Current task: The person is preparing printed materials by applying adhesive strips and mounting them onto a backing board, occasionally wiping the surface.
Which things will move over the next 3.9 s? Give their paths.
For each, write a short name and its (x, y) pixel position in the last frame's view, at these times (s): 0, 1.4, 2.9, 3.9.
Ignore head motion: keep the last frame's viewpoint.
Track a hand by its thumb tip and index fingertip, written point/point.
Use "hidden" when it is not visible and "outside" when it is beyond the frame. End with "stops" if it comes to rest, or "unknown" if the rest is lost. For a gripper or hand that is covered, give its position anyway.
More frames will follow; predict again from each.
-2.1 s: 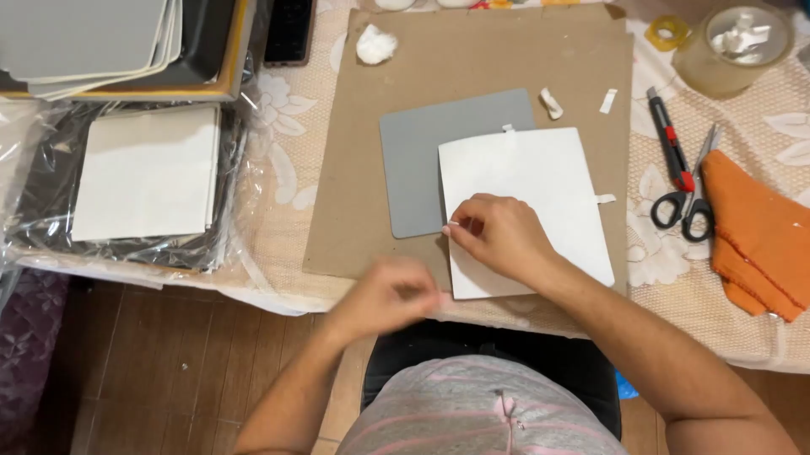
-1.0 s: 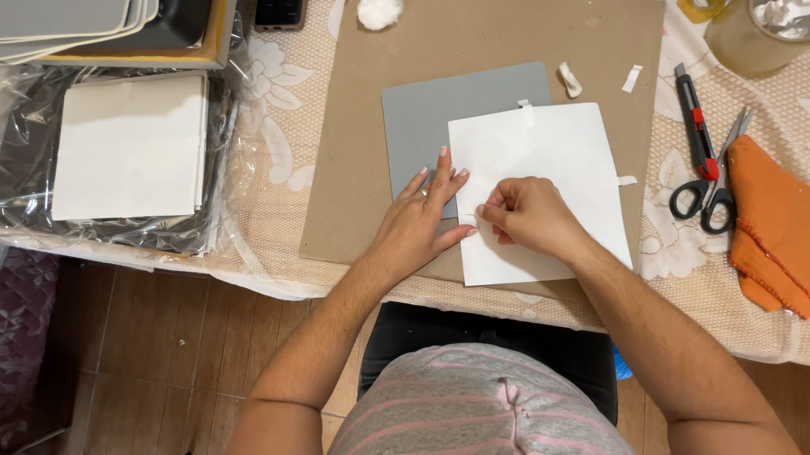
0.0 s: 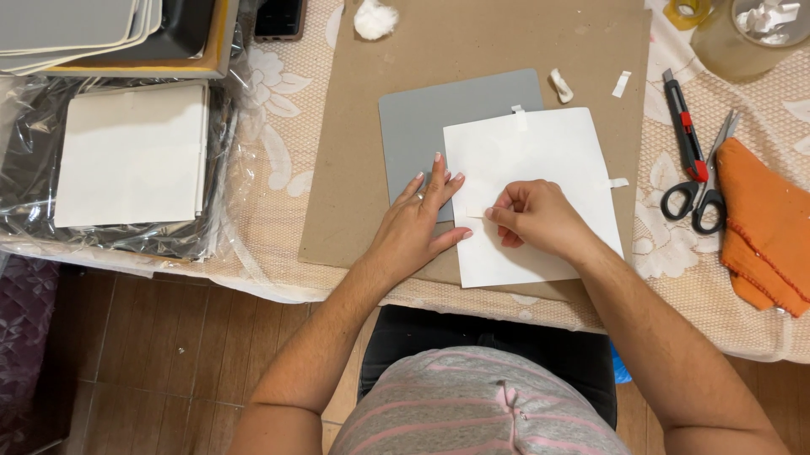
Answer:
white tape strip: (480, 216) hidden hidden (615, 94)
white tape strip: (519, 114) (519, 114) (509, 102) (457, 193)
left hand: (472, 233)/(443, 155) (467, 236)/(449, 163) (465, 235)/(455, 167) (466, 218)/(447, 143)
right hand: (492, 216)/(496, 222) (663, 69)/(660, 76) (505, 101)/(526, 117) (467, 194)/(460, 168)

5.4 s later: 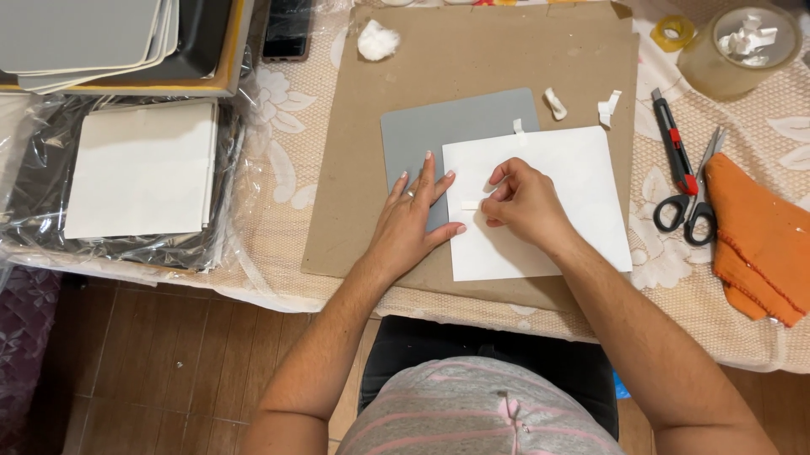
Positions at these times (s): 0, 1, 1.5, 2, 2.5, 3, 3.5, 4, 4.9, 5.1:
white-backed printed paper sheet: (534, 203) (535, 203) (554, 214) (546, 215) (522, 222) (502, 204) (501, 205) (505, 204) (500, 203) (510, 202)
white tape strip: (472, 206) (629, 100) (612, 105) hidden hidden hidden hidden hidden hidden hidden
white tape strip: (518, 128) (518, 128) (518, 128) (519, 140) (479, 160) (420, 208) (418, 209) (422, 207) (429, 203) (438, 208)
left hand: (466, 227)/(433, 157) (463, 228)/(434, 155) (460, 281)/(470, 197) (472, 210)/(467, 164) (454, 204)/(448, 172) (439, 259)/(436, 256) (432, 258)/(435, 255) (439, 253)/(440, 251) (437, 251)/(437, 252) (438, 225)/(428, 175)
right hand: (489, 209)/(494, 189) (650, 104)/(656, 93) (605, 127)/(616, 95) (531, 139)/(524, 127) (487, 162)/(484, 153) (449, 212)/(446, 205) (428, 220)/(421, 198) (408, 214)/(435, 204) (436, 204)/(436, 202) (444, 211)/(440, 188)

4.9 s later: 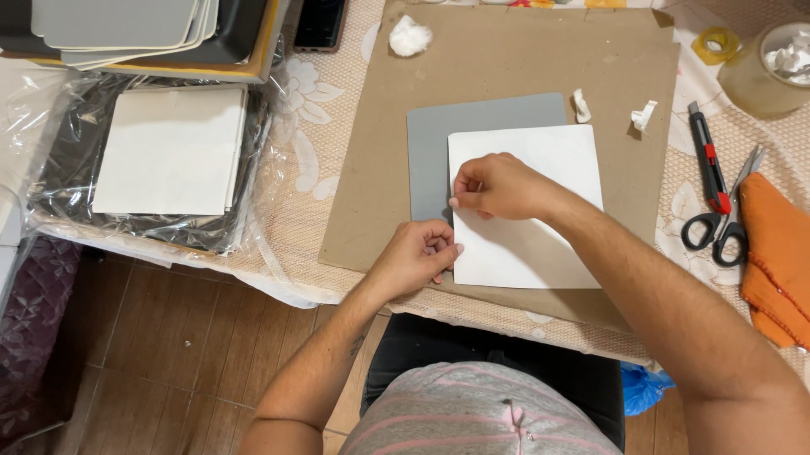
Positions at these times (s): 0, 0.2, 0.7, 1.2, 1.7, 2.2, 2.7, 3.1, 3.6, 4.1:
white-backed printed paper sheet: (526, 207) (536, 207) (538, 206) (537, 206) (536, 207) (540, 206) (557, 206) (574, 200) outside hidden
white tape strip: (453, 202) (461, 207) (469, 205) (474, 206) (498, 200) (637, 118) (633, 130) (641, 129) hidden hidden
left hand: (457, 251)/(457, 252) (461, 224)/(456, 174) (474, 229)/(449, 154) (472, 231)/(446, 155) (473, 230)/(448, 156) (455, 251)/(476, 244) (486, 259)/(510, 247) (504, 229)/(532, 208) outside outside
right hand: (460, 204)/(460, 201) (468, 211)/(465, 188) (476, 210)/(484, 184) (487, 210)/(497, 185) (508, 205)/(520, 183) (674, 116)/(660, 107) (622, 149)/(630, 126) (656, 143)/(672, 110) outside outside/(806, 446)

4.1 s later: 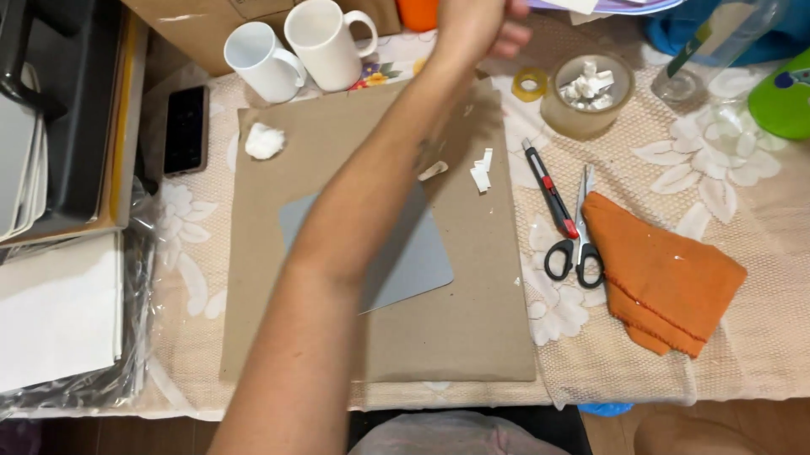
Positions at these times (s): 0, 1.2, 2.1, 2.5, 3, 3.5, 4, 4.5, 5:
gray rounded-corner pad: (370, 244) (370, 244) (370, 244) (370, 244) (370, 244) (370, 244) (370, 244) (365, 219) (358, 194)
small rolled cotton wad: (433, 171) (414, 199) (412, 204) (414, 203) (423, 231) (413, 233) (444, 184) (464, 175) (472, 187)
left hand: outside (416, 273)/(388, 194) (413, 275)/(384, 192) (412, 276)/(384, 193) (411, 278)/(384, 193) (412, 279)/(381, 193) (235, 250)/(259, 243) (332, 269)/(326, 244) (314, 264)/(324, 236)
right hand: outside (416, 205)/(413, 198) (422, 209)/(421, 206) (424, 207)/(420, 206) (428, 220)/(426, 220) (422, 224)/(422, 225) (447, 198)/(446, 196) (462, 184)/(465, 177) (472, 196)/(482, 186)

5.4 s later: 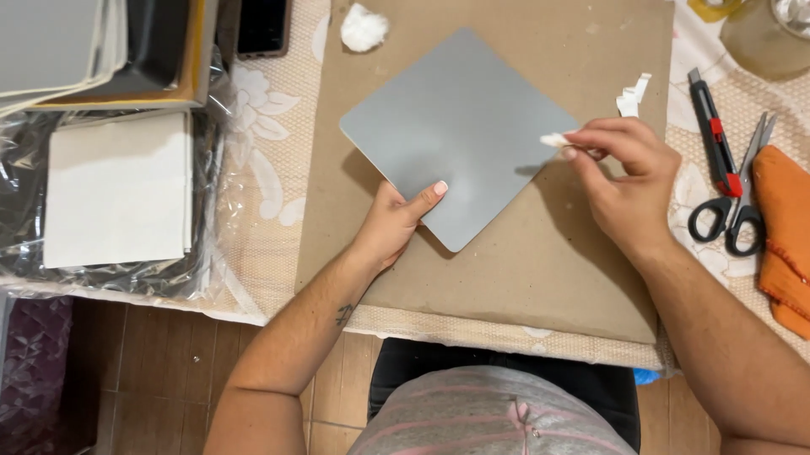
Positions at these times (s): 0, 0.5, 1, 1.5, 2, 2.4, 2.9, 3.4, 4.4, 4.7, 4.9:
small rolled cotton wad: (557, 143) (530, 158) (511, 178) (509, 179) (519, 180) (501, 214) (500, 214) (506, 202) (501, 215) (496, 211) (506, 197)
left hand: (443, 182)/(446, 161) (467, 230)/(466, 184) (497, 233)/(490, 114) stops
right hand: (567, 144)/(570, 134) (548, 155)/(540, 156) (520, 181)/(518, 188) (522, 178)/(516, 185) (532, 174)/(525, 182) (520, 193)/(515, 202) (520, 191)/(515, 201) (522, 187)/(516, 195) (518, 193)/(513, 204) (516, 193)/(509, 201) (519, 187)/(511, 196)

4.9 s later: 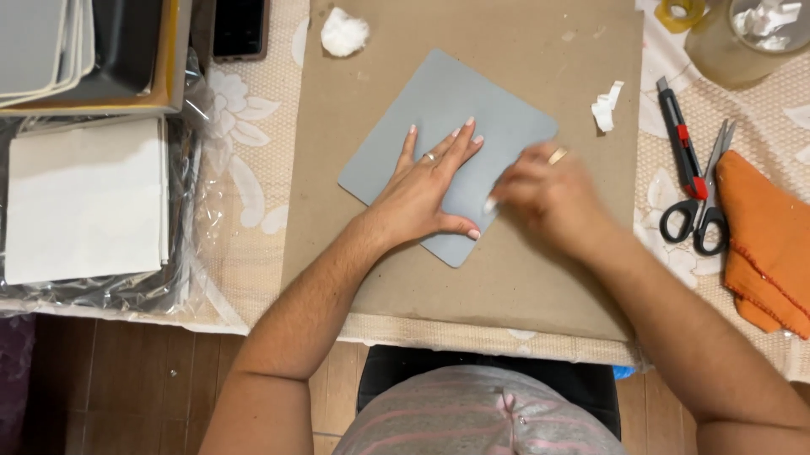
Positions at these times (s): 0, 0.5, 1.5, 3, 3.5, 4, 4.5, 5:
small rolled cotton wad: (490, 205) (554, 144) (508, 175) (478, 225) (491, 227) (484, 216) (491, 223) (483, 215)
left hand: (481, 244)/(470, 126) (411, 120)/(368, 82) (418, 184)/(398, 172) (479, 257)/(484, 132) (478, 256)/(485, 135) stops
right hand: (502, 195)/(495, 203) (559, 149)/(559, 141) (520, 172)/(523, 164) (505, 207)/(501, 215) (505, 204)/(508, 213) (496, 202)/(495, 205) (500, 209)/(500, 214) (493, 204)/(496, 209)

